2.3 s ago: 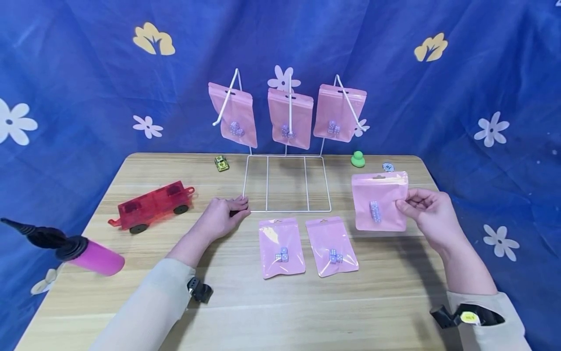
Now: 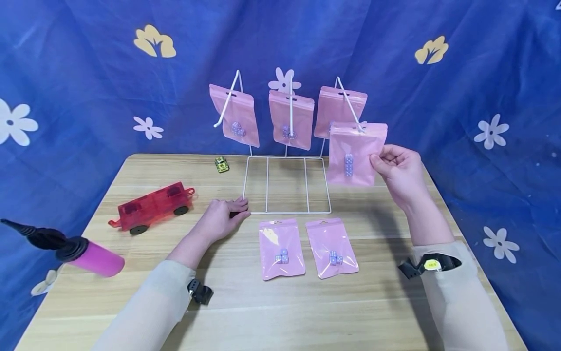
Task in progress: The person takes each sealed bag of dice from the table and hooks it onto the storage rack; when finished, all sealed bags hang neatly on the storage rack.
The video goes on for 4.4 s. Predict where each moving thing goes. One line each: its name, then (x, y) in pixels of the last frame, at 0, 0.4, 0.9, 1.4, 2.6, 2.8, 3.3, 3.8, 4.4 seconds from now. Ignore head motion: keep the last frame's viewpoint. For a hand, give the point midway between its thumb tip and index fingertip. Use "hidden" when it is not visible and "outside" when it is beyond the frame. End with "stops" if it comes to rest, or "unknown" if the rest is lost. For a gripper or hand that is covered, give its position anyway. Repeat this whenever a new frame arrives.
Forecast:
pink sealed bag of dice: (355, 156) (351, 148) (349, 142) stops
right hand: (356, 156) (353, 149) (349, 142) (355, 150) (346, 214) (342, 222) (331, 240) (329, 240) (335, 237)

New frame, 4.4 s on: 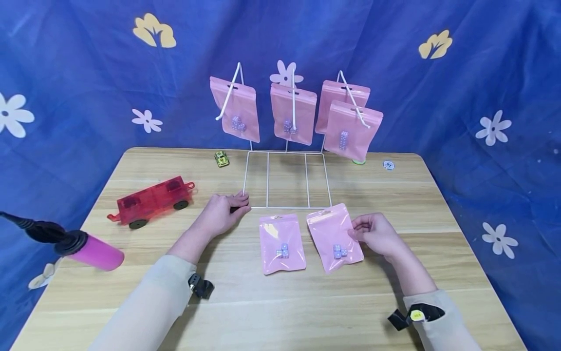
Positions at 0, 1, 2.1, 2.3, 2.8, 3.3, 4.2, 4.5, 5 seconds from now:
pink sealed bag of dice: (335, 238) (334, 207) (305, 168) (299, 164) (294, 159) (292, 150) (292, 136) stops
right hand: (335, 233) (338, 208) (309, 170) (304, 167) (299, 162) (295, 152) (300, 148) (306, 167) (307, 195)

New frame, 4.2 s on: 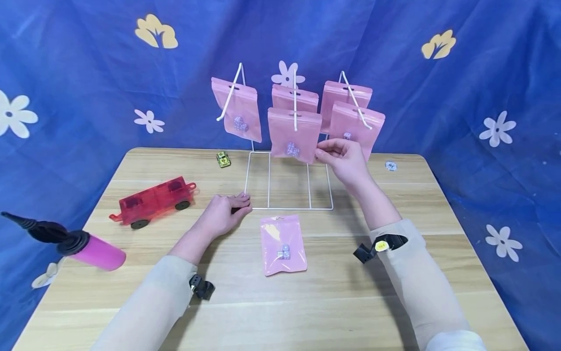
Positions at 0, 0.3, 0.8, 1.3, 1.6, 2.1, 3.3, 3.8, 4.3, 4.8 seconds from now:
pink sealed bag of dice: (283, 245) (283, 245) (283, 245) (283, 245) (283, 245) (283, 245) (285, 223) (289, 200) (279, 183) (258, 174)
right hand: (302, 149) (307, 168) (308, 196) (301, 219) (296, 231) (286, 239) (288, 225) (294, 206) (285, 191) (266, 180)

